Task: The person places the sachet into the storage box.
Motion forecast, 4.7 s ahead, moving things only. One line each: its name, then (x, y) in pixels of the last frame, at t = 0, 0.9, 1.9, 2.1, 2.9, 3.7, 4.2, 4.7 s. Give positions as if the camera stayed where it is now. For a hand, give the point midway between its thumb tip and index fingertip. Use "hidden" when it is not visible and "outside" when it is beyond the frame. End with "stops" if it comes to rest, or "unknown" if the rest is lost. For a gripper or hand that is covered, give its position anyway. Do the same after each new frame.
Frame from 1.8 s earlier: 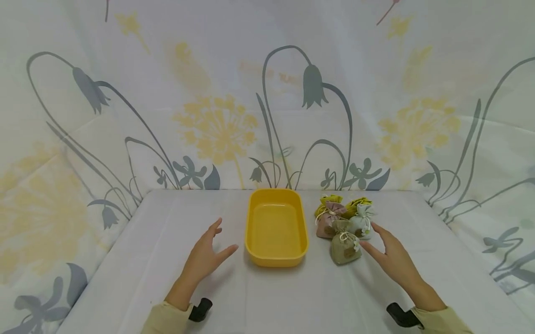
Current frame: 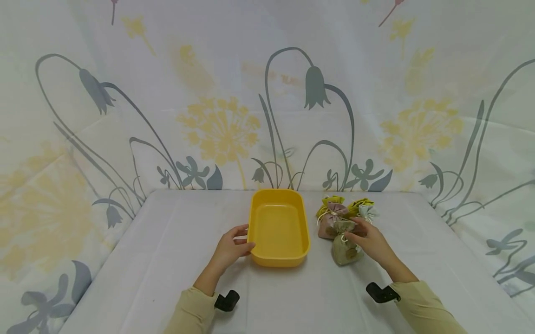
olive green fabric sachet: (344, 249) (342, 249) (326, 230) (322, 226) (306, 214) (287, 207) (278, 199) (271, 195)
right hand: (348, 224) (348, 233) (337, 214) (332, 211) (314, 200) (293, 193) (283, 185) (276, 182)

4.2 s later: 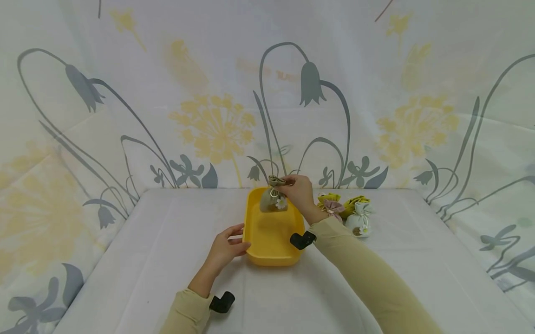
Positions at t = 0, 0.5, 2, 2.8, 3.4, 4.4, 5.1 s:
olive green fabric sachet: (273, 198) (267, 193) (263, 202) stops
right hand: (279, 184) (272, 181) (268, 189) (271, 200) (282, 219) (322, 227) (337, 213)

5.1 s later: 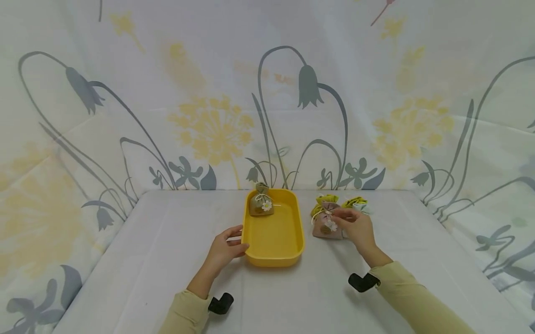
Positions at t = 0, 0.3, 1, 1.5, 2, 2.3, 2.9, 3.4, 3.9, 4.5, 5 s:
pink fabric sachet: (327, 225) (327, 225) (327, 224) (326, 224) (324, 225) (320, 221) (318, 210) (304, 207) (286, 209) (266, 212) (260, 212)
right hand: (335, 214) (339, 211) (332, 208) (330, 211) (330, 210) (327, 206) (323, 196) (312, 192) (293, 193) (271, 198) (262, 199)

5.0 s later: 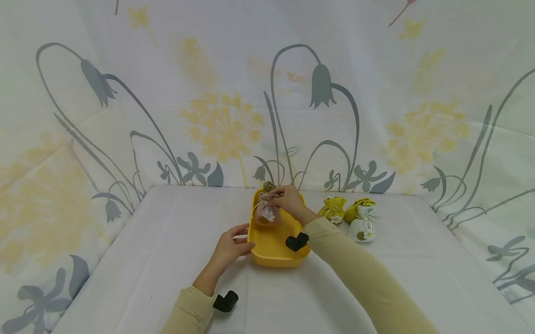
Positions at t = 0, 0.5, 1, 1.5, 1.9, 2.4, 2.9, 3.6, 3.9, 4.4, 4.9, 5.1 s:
right hand: (270, 199) (270, 200) (274, 197) (285, 203) (297, 213) (319, 222) (337, 230) (363, 230) (369, 222) (376, 213) (373, 212) (368, 215)

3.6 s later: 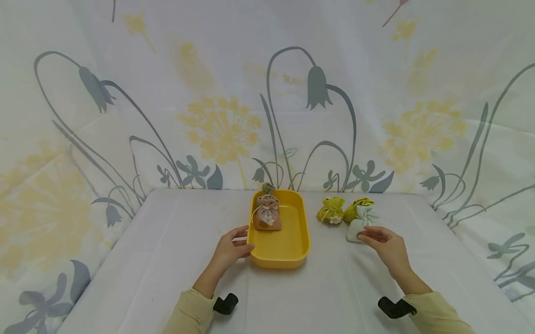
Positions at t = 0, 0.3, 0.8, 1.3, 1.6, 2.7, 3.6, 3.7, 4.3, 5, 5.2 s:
pale blue fabric sachet: (359, 225) (359, 225) (359, 225) (359, 225) (358, 226) (354, 233) (334, 223) (330, 223) (307, 219) (281, 218) (272, 219)
right hand: (362, 230) (368, 221) (375, 213) (373, 212) (367, 215) (363, 224) (346, 213) (342, 212) (316, 208) (288, 208) (279, 210)

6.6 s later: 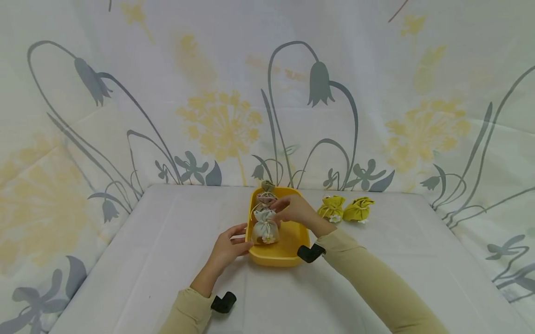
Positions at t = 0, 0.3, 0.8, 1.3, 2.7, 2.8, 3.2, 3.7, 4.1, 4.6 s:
right hand: (273, 213) (281, 213) (295, 218) (319, 222) (367, 215) (369, 213) (368, 203) (361, 200) (361, 202) (366, 203)

